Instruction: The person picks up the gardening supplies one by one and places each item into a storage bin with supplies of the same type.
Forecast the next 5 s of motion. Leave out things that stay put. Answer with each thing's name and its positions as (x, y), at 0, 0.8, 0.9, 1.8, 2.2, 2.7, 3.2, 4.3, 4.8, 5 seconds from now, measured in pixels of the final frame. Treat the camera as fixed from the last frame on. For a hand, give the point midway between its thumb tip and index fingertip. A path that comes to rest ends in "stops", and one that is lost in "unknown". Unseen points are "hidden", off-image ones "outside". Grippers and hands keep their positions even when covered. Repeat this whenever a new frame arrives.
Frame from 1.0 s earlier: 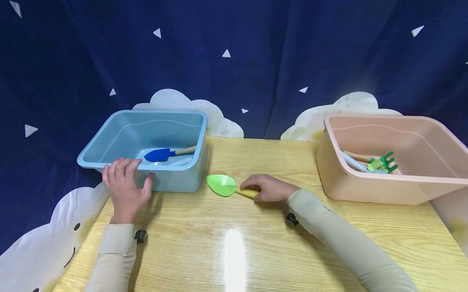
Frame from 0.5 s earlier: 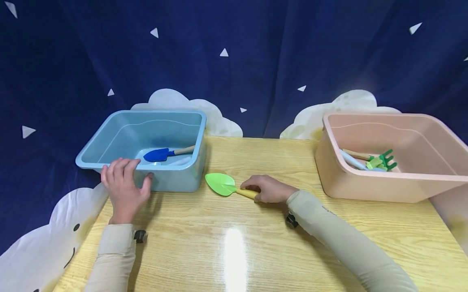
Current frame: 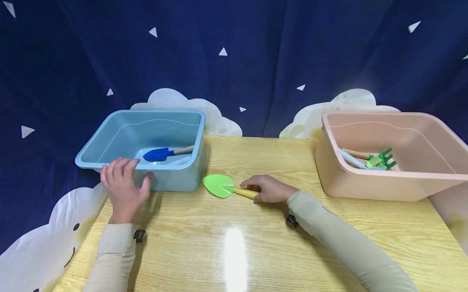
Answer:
green trowel with yellow handle: (230, 188) (231, 189) (231, 190) (230, 192) (231, 184) (233, 171) (234, 157) (230, 143) (224, 138) (218, 133)
right hand: (249, 193) (248, 195) (248, 196) (249, 196) (251, 191) (252, 180) (254, 168) (252, 155) (247, 148) (242, 144)

